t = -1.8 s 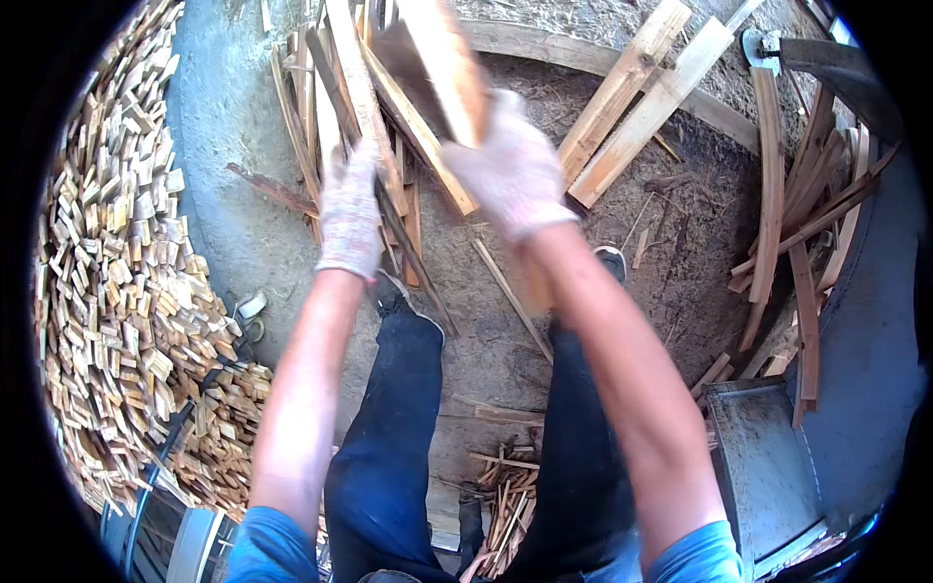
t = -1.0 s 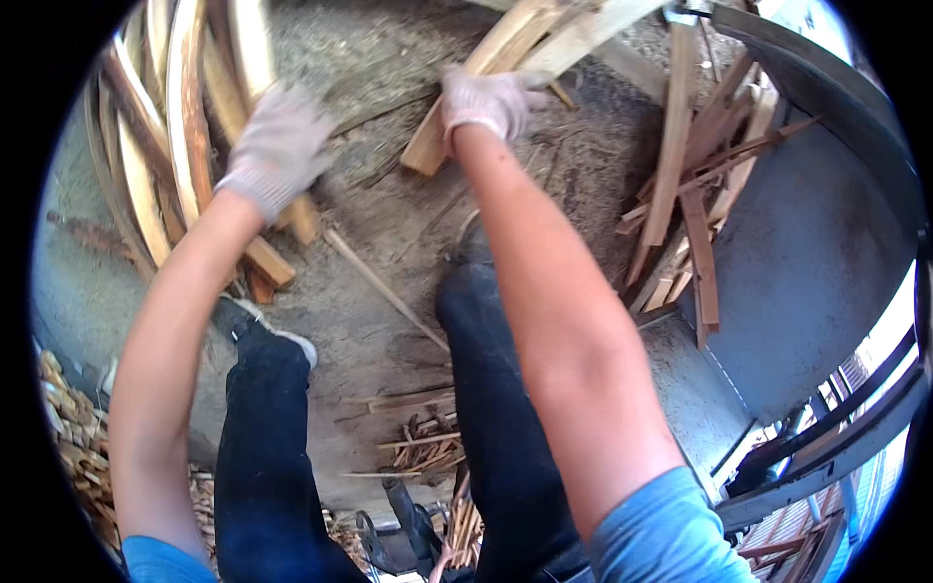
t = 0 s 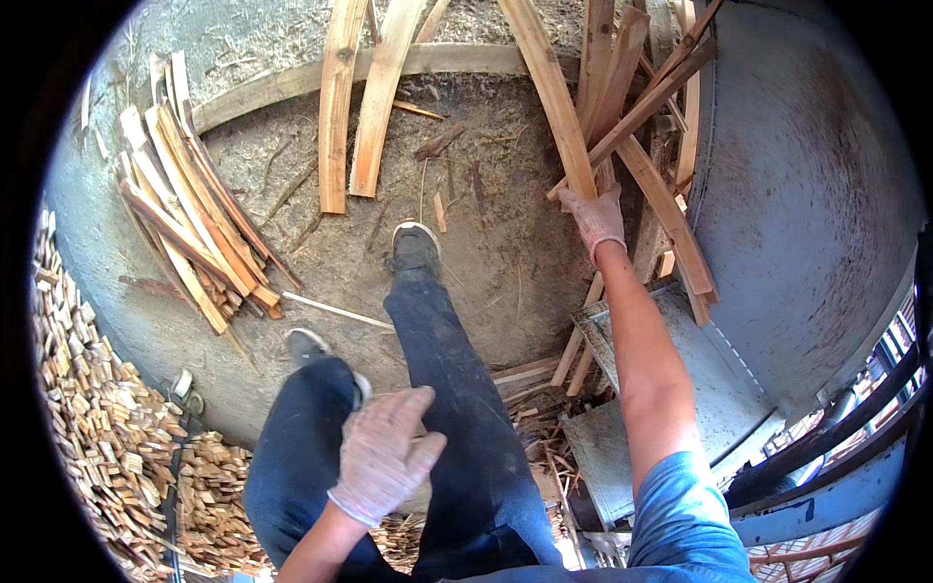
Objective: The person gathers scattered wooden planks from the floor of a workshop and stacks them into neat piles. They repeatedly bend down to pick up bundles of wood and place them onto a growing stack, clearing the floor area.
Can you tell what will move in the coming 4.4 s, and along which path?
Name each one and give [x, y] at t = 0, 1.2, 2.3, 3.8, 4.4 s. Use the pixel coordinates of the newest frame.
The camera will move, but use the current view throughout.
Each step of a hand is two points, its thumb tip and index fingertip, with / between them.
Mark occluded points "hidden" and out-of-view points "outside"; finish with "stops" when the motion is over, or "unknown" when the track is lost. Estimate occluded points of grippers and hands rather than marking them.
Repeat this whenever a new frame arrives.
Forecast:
long pale plank: [554, 95] [545, 115] [364, 104] stops
wide tan plank: [620, 80] [620, 80] [607, 87] [454, 112] [454, 112]
bunch of orange-tan planks: hidden hidden [657, 191] [592, 212] [304, 143]
left hand: [441, 446]/[423, 392] [407, 383]/[391, 330] [458, 373]/[440, 314] [472, 335]/[452, 307] [455, 320]/[434, 293]
right hand: [560, 191]/[615, 188] [517, 147]/[553, 159] [578, 124]/[620, 125] [570, 229]/[584, 227] [502, 189]/[522, 158]

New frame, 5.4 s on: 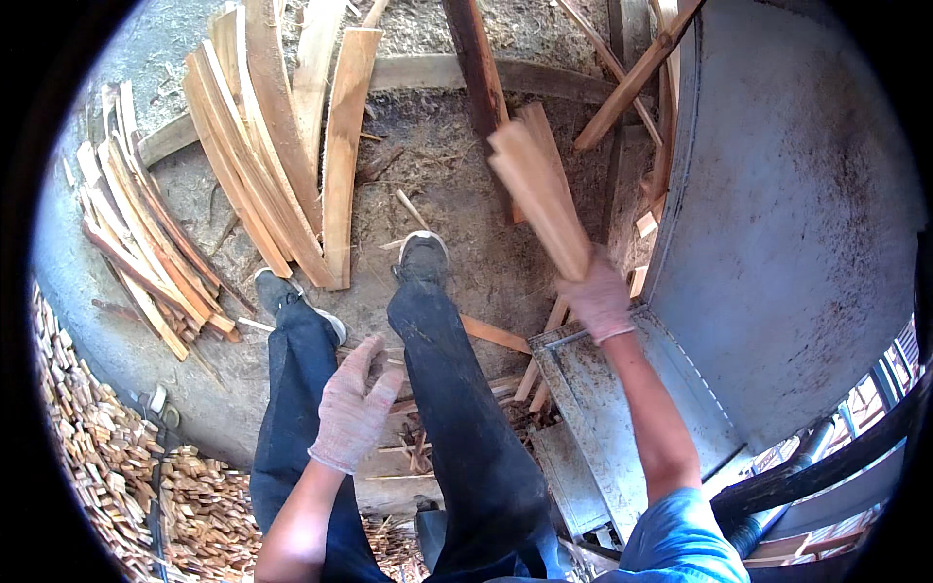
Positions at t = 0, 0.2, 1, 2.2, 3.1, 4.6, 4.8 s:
dark bark-covered plank: [481, 87] [481, 87] [481, 87] [481, 87] [481, 87] [465, 138] [438, 162]
bunch of light planks: [539, 197] [369, 132] [306, 137] stops
pair of pale grained planks: hidden hidden hidden [652, 108] [330, 170] stops
narrow brown wood strip: [639, 76] [639, 76] [639, 76] [639, 76] [585, 69] [467, 116] [424, 144]
left hand: [395, 375]/[377, 341] [389, 375]/[370, 340] [374, 407]/[364, 347] [369, 398]/[357, 345] [362, 421]/[339, 354] [389, 409]/[366, 353] [381, 407]/[361, 359]
right hand: [562, 278]/[586, 255] [410, 226]/[441, 193] [548, 204]/[572, 196] [619, 116]/[638, 122] [563, 86]/[636, 60] [444, 170]/[468, 159] [401, 226]/[428, 208]

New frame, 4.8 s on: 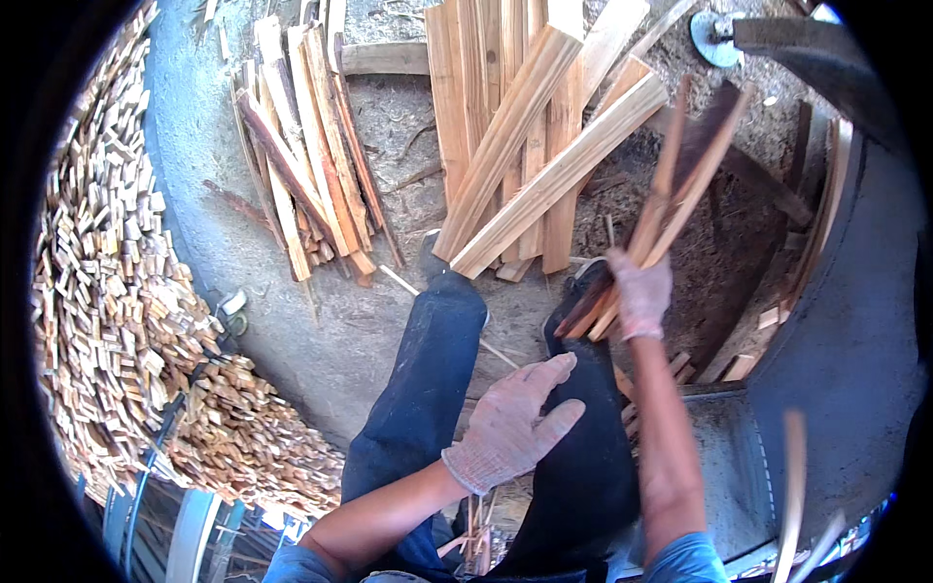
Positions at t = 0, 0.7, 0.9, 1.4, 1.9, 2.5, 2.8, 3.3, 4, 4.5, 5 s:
dark bark-covered plank: [668, 211] [315, 162] [315, 162] [315, 162] [315, 162] [315, 162] [315, 162] hidden hidden hidden hidden
pair of pale grained planks: [561, 175] [561, 175] [561, 175] [561, 175] [561, 175] [511, 275] [413, 507] [81, 423] hidden hidden hidden
narrow brown wood strip: [659, 189] [368, 111] [368, 111] [368, 111] [368, 111] [368, 111] hidden hidden hidden hidden hidden
pair of rough-edged planks: hidden [776, 208] [776, 208] [729, 223] [604, 171] [578, 193] [377, 374] hidden hidden hidden hidden
large bundle of pale planks: hidden hidden hidden [526, 144] [524, 160] [505, 187] [292, 303] hidden hidden hidden hidden
left hand: [576, 409]/[567, 358] [474, 352]/[471, 308] [494, 369]/[501, 314] [445, 227]/[433, 211] [463, 115]/[471, 124] [460, 174]/[488, 189] [300, 374]/[349, 349] unknown
right hand: [613, 251]/[635, 244] [622, 277]/[656, 267] [737, 264]/[780, 269] [708, 232]/[716, 239] [629, 160]/[596, 154] [571, 201]/[550, 202] [444, 498]/[466, 350] unknown

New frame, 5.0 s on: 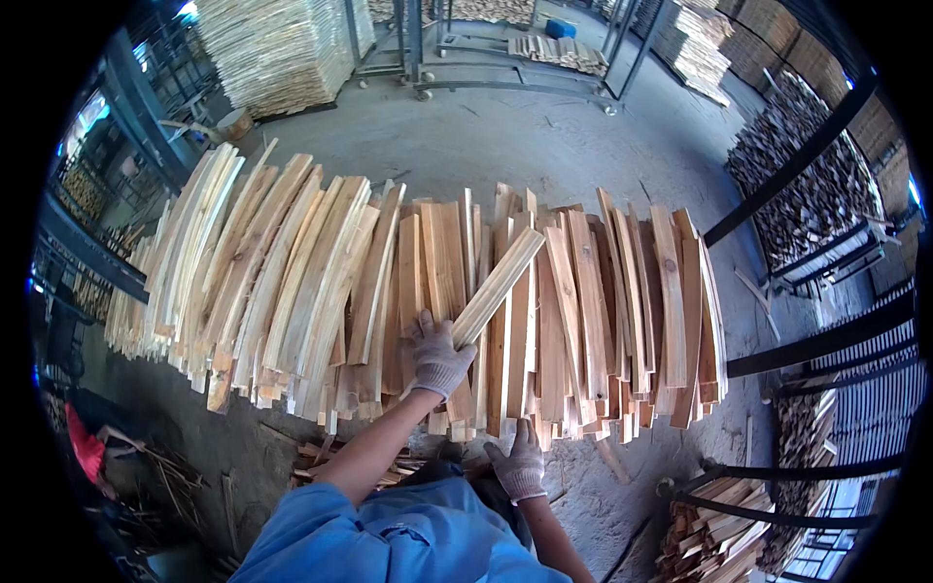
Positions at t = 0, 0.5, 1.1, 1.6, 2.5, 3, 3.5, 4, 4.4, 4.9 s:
left hand: [472, 348]/[442, 323] [454, 308]/[415, 276] [466, 301]/[426, 264] [452, 302]/[414, 262] [454, 298]/[430, 265] [585, 472]/[589, 454] [626, 504]/[625, 496] [668, 539]/[664, 528] [637, 493]/[632, 479] [668, 560]/[670, 550]
right hand: [488, 446]/[523, 419] [533, 424]/[549, 407] [568, 369]/[606, 344] [551, 368]/[594, 340] [545, 496]/[566, 491] outside [455, 582]/[456, 579] outside/[516, 582] outside outside/[475, 581]

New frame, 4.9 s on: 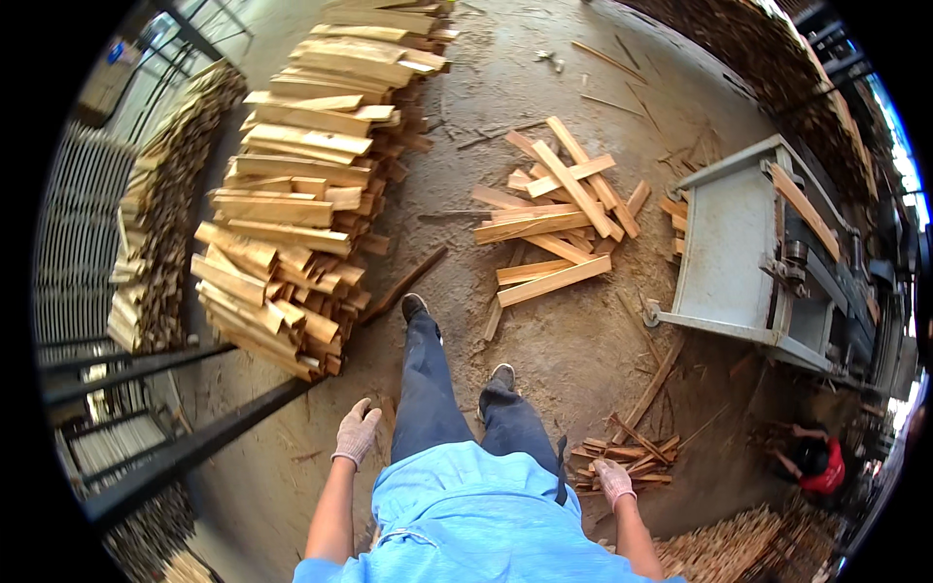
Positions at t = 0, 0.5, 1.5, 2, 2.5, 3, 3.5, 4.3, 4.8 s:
bundle of short wide planks: [536, 233] [536, 233] [536, 233] [534, 224] [529, 241] [541, 327] [538, 347] [542, 344] [568, 353]
smooth pale plank: [554, 281] [554, 281] [554, 281] [543, 255] [542, 267] [570, 332] [563, 346] [566, 345] [593, 364]
left hand: [379, 409]/[368, 398] [393, 309]/[387, 298] [519, 200]/[516, 176] [511, 207]/[498, 199] [522, 234]/[509, 229] [547, 303]/[535, 315] [540, 330]/[534, 343] [550, 346]/[534, 349] [567, 371]/[551, 364]
right hand: [597, 459]/[598, 460] [538, 377]/[543, 379] [545, 300]/[538, 306] [536, 251]/[520, 262] [551, 264]/[537, 270] [584, 320]/[561, 339] [572, 339]/[553, 353] [573, 341]/[559, 351] [600, 369]/[590, 370]

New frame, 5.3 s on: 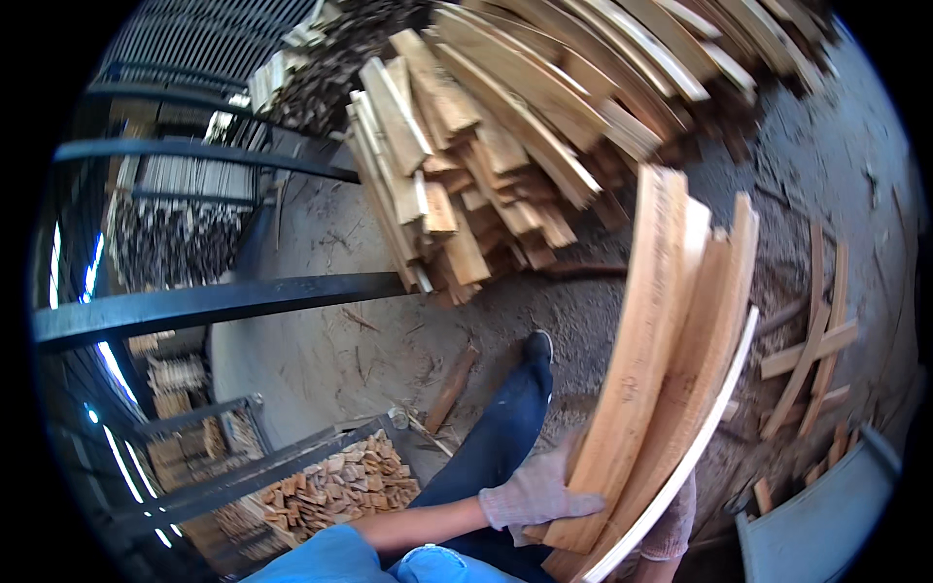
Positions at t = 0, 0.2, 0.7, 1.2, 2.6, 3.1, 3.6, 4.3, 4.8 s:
bundle of short wide planks: [656, 372] [497, 226] [361, 206] [378, 201] [378, 201] [378, 201] [378, 201] hidden hidden
smooth pale plank: [700, 445] [601, 335] [406, 218] [398, 208] [375, 175] hidden hidden hidden hidden
left hand: [600, 503]/[580, 430] [476, 443]/[433, 352] [369, 278]/[333, 254] [377, 329]/[378, 312] [357, 232]/[369, 243] [415, 403]/[413, 386] [524, 458]/[521, 430] [631, 446]/[630, 452] [662, 377]/[661, 394]
right hand: [682, 474]/[674, 445] [574, 369]/[563, 340] [416, 359]/[447, 337] [416, 231]/[438, 208] [399, 258]/[421, 239] [611, 486]/[636, 479] [643, 507]/[658, 499] [741, 469]/[759, 464] [747, 397]/[751, 373]

